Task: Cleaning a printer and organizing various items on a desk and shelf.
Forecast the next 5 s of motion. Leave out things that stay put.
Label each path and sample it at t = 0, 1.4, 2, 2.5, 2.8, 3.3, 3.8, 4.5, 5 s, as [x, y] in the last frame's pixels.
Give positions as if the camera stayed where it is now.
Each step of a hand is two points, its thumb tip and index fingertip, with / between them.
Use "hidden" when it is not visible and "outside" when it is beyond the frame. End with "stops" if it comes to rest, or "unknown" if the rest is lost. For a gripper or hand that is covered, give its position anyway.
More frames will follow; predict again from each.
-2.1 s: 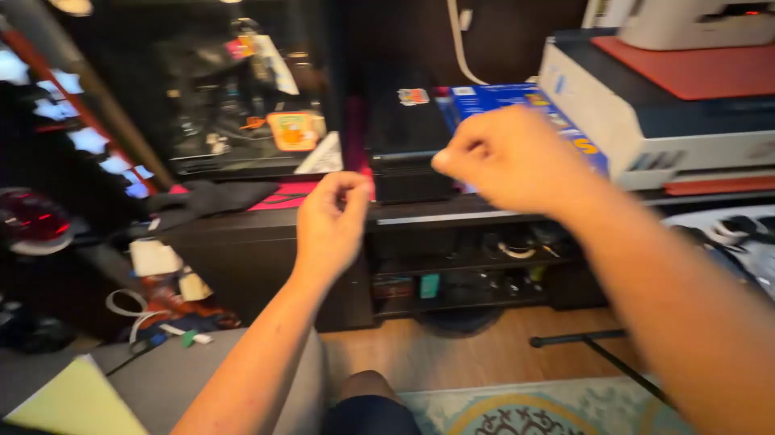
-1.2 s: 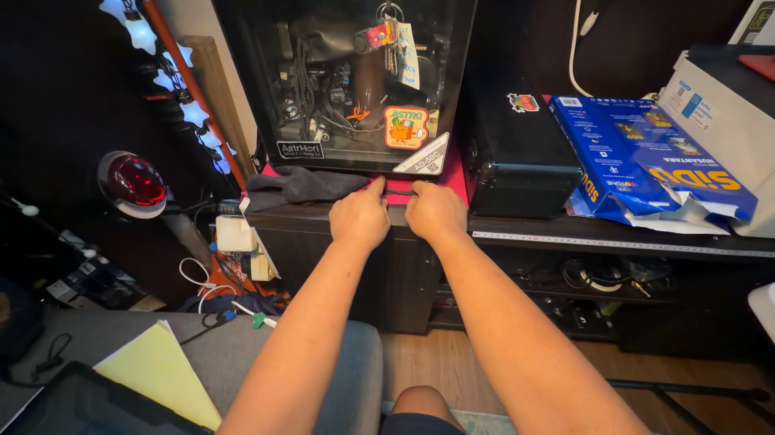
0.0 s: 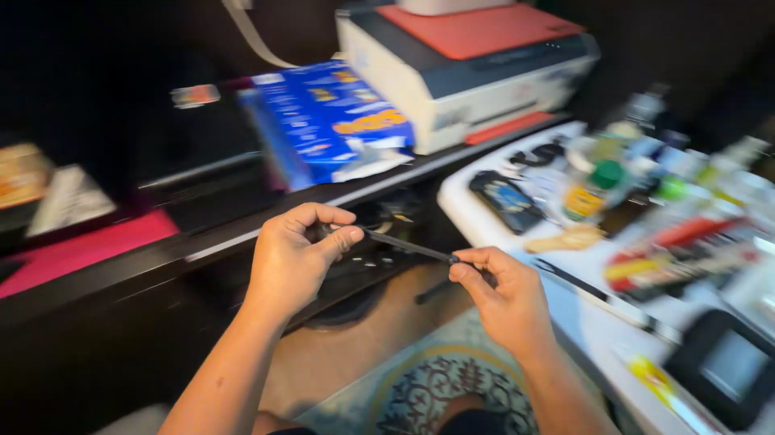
thin black wrist strap: [406, 245] [606, 284] hidden hidden hidden hidden hidden [600, 281] [600, 281]
black cleaning cloth: outside outside outside outside outside [95, 215] [428, 202] [510, 143] [533, 151]
left hand: [359, 235]/[354, 225] [565, 248]/[571, 240] [120, 295]/[107, 284] outside outside [2, 214]/outside [420, 208]/[402, 196] [440, 115]/[459, 104] [474, 137]/[439, 80]
right hand: [457, 271]/[457, 258] [681, 340]/[684, 325] [238, 337]/[236, 317] outside outside [125, 202]/[119, 200] [467, 128]/[458, 111] [582, 76]/[562, 74] [626, 100]/[611, 88]

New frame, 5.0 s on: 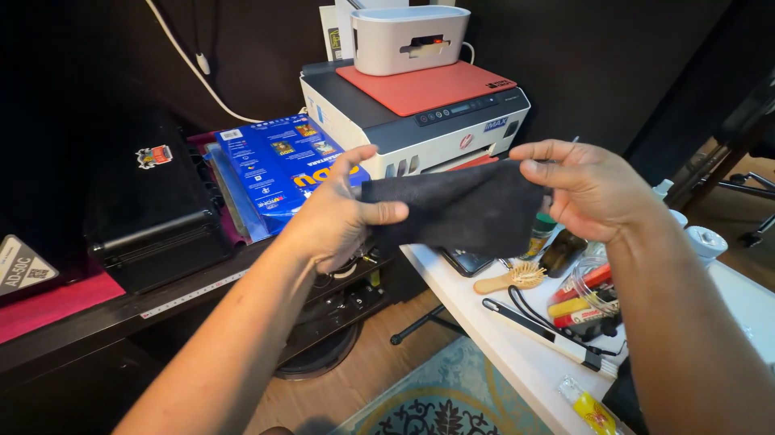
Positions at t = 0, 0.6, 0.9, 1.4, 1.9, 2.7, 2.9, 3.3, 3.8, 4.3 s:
black cleaning cloth: [458, 208] [489, 184] [565, 247] [630, 240] [706, 216] outside outside [770, 317] [766, 320] hidden
left hand: [398, 199]/[371, 146] [424, 165]/[418, 175] [534, 196]/[552, 202] [601, 192]/[624, 205] [688, 194]/[694, 177] [591, 308]/[574, 233] [446, 325]/[441, 274] [431, 315]/[425, 268] [542, 292]/[537, 230] [343, 192]/[323, 139]
right hand: [532, 162]/[522, 150] [567, 147]/[559, 169] [592, 143]/[585, 158] [619, 252]/[648, 227] [773, 200]/outside outside outside outside outside [579, 77]/[613, 33]

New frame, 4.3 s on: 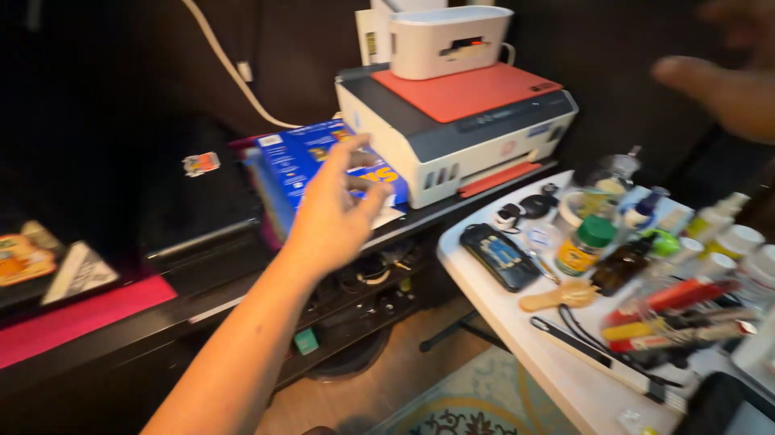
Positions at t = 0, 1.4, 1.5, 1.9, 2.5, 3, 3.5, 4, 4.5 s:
blue SiDU paper pack: [309, 163] [336, 172] [338, 175] [334, 171] [333, 175] [336, 183] [354, 232] stops
left hand: [386, 192]/[367, 139] [293, 205]/[306, 210] [294, 206]/[306, 213] [309, 206]/[293, 207] [312, 203]/[295, 213] [307, 213]/[304, 238] [315, 263]/[314, 289] [312, 257]/[316, 279] [306, 243]/[320, 273]
right hand: [637, 74]/[678, 27] [391, 180]/[392, 185] [390, 184]/[390, 187] [387, 193]/[386, 194] [388, 199]/[389, 199] [398, 209]/[396, 208] [430, 277]/[437, 294] [399, 224]/[415, 236] [399, 219]/[395, 244]

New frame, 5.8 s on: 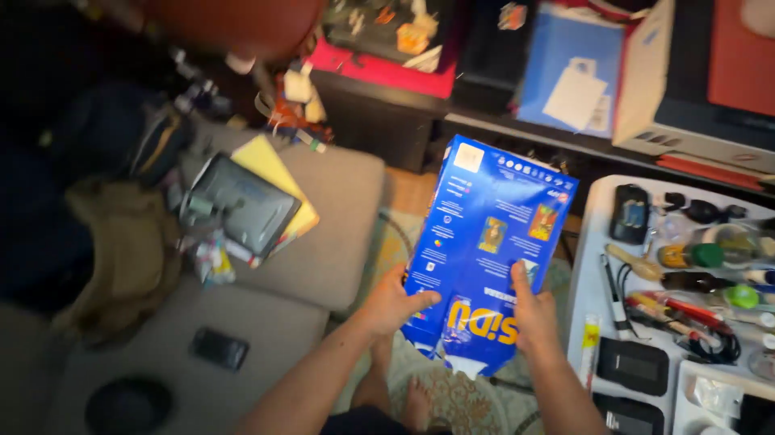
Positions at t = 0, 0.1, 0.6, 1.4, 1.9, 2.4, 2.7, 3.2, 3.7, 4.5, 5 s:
blue SiDU paper pack: [487, 254] [440, 293] [313, 362] [242, 330] [247, 325] stops
clipboard stack with light blue folder: [572, 70] [572, 70] [572, 70] [572, 70] [572, 70] [572, 70] [572, 70] [572, 70] [560, 73] [565, 68] [561, 88]
left hand: [437, 295]/[431, 271] [398, 336]/[391, 311] [308, 408]/[311, 398] [266, 363]/[262, 362] [311, 403]/[306, 388] [385, 412]/[375, 399] [435, 310]/[429, 305] [491, 169]/[483, 161] [534, 106]/[511, 88] [525, 96]/[516, 96] [514, 124]/[510, 120]
right hand: [518, 265]/[508, 271] [470, 298]/[464, 301] [333, 351]/[353, 347] [253, 317]/[260, 296] [340, 355]/[346, 320] [450, 392]/[463, 376] [486, 321]/[486, 315] [570, 177]/[557, 179] [589, 129]/[578, 134] [594, 104]/[581, 110] [578, 138]/[572, 137]

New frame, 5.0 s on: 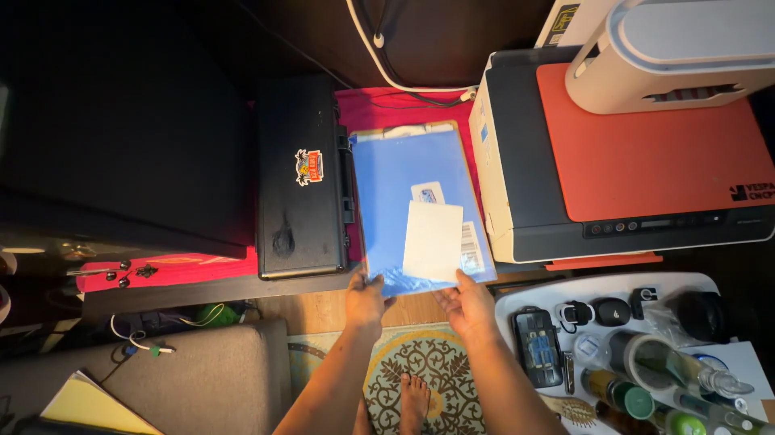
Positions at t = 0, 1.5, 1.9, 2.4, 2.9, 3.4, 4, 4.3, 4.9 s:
clipboard stack with light blue folder: [419, 208] outside outside outside outside outside stops
left hand: [379, 275]/[374, 267] outside outside outside outside outside outside outside [301, 302]/[267, 264]
right hand: [458, 270]/[453, 264] outside outside outside outside outside outside outside [381, 321]/[383, 305]

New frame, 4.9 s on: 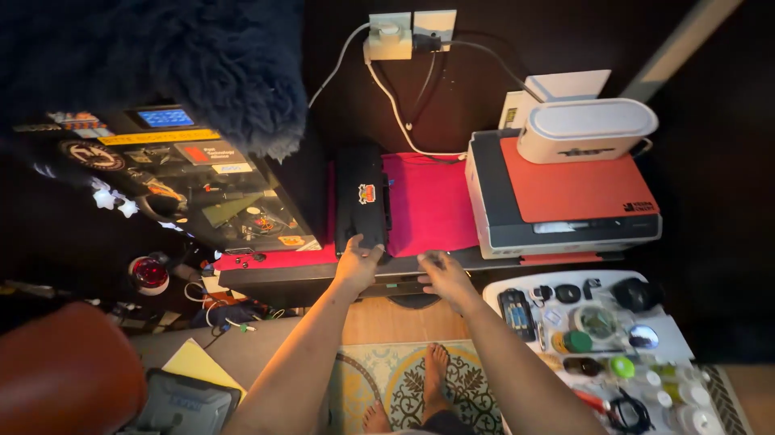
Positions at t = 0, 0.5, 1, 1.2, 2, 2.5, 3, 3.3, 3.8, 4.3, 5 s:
black hard case with sticker: [361, 199] [361, 199] [362, 204] [364, 204] [374, 213] [391, 274] [404, 361] outside outside outside [498, 426]
left hand: [382, 246]/[359, 235] [352, 252]/[331, 257] [348, 235]/[343, 239] [358, 230]/[343, 232] [358, 234]/[356, 241] [384, 287]/[364, 277] [389, 392]/[368, 354] outside outside outside outside/[483, 429]
right hand: [421, 257]/[421, 258] [407, 227]/[407, 234] [386, 211]/[385, 220] [383, 212]/[386, 219] [389, 225]/[396, 220] [416, 294]/[417, 277] [425, 406]/[430, 374] outside outside outside outside

